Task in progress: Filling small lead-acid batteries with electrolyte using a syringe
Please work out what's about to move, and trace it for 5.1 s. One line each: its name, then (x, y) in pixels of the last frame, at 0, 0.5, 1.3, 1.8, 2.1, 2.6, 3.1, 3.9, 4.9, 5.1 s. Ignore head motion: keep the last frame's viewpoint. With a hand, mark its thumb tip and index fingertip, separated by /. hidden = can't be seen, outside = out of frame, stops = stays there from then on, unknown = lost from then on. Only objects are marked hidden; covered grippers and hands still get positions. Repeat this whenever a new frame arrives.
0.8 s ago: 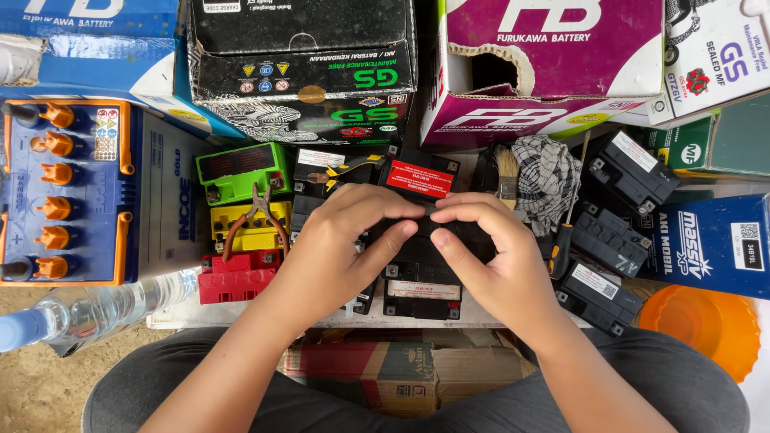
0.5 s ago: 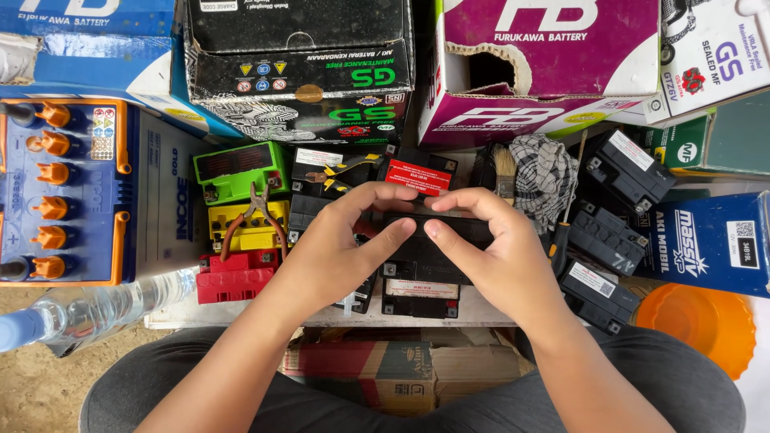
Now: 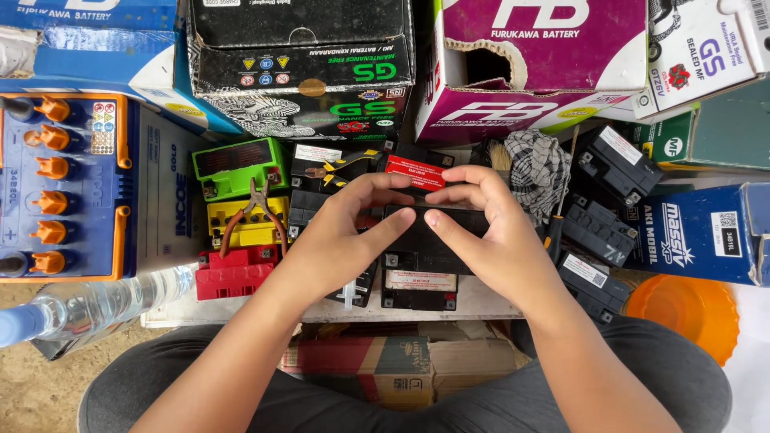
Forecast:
checkered cloth rag: (537, 173) (537, 173) (537, 173) (537, 173) (537, 173) (537, 173) (528, 161) (396, 210) (537, 177) (537, 177)
left hand: (409, 215)/(413, 184) (405, 215)/(408, 184) (426, 221)/(407, 175) (428, 218)/(400, 172) (428, 220)/(398, 176) (440, 286)/(392, 171) (417, 280)/(400, 186) (416, 277)/(403, 201) (404, 279)/(406, 184) (410, 278)/(405, 194)
right hand: (432, 218)/(441, 178) (429, 219)/(442, 177) (445, 220)/(453, 182) (475, 213)/(468, 172) (462, 218)/(470, 171) (475, 217)/(488, 169) (550, 181)/(548, 139) (420, 235)/(379, 198) (432, 291)/(430, 177) (424, 279)/(407, 190)

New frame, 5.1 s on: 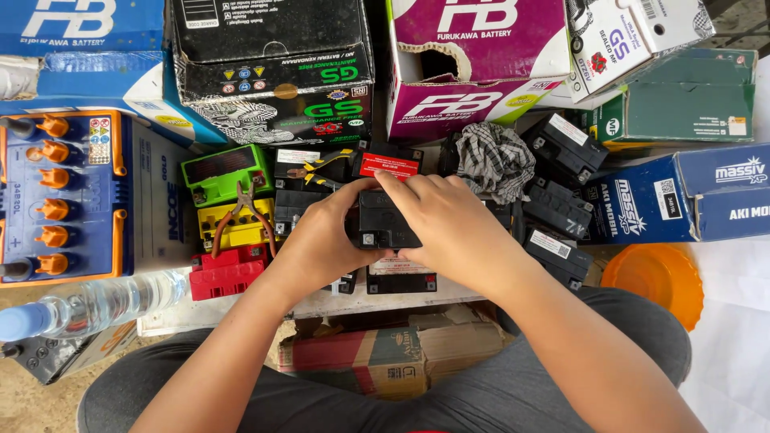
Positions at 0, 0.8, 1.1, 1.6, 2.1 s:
small black battery: (407, 220) (498, 281) (479, 275) (474, 273) (490, 273)
left hand: (388, 256)/(377, 181) (414, 262)/(413, 207) (411, 256)/(414, 209) (412, 254)/(418, 213) (412, 257)/(420, 217)
right hand: (401, 257)/(377, 174) (493, 315)/(482, 253) (478, 309)/(462, 253) (474, 291)/(461, 252) (558, 259)/(576, 238)

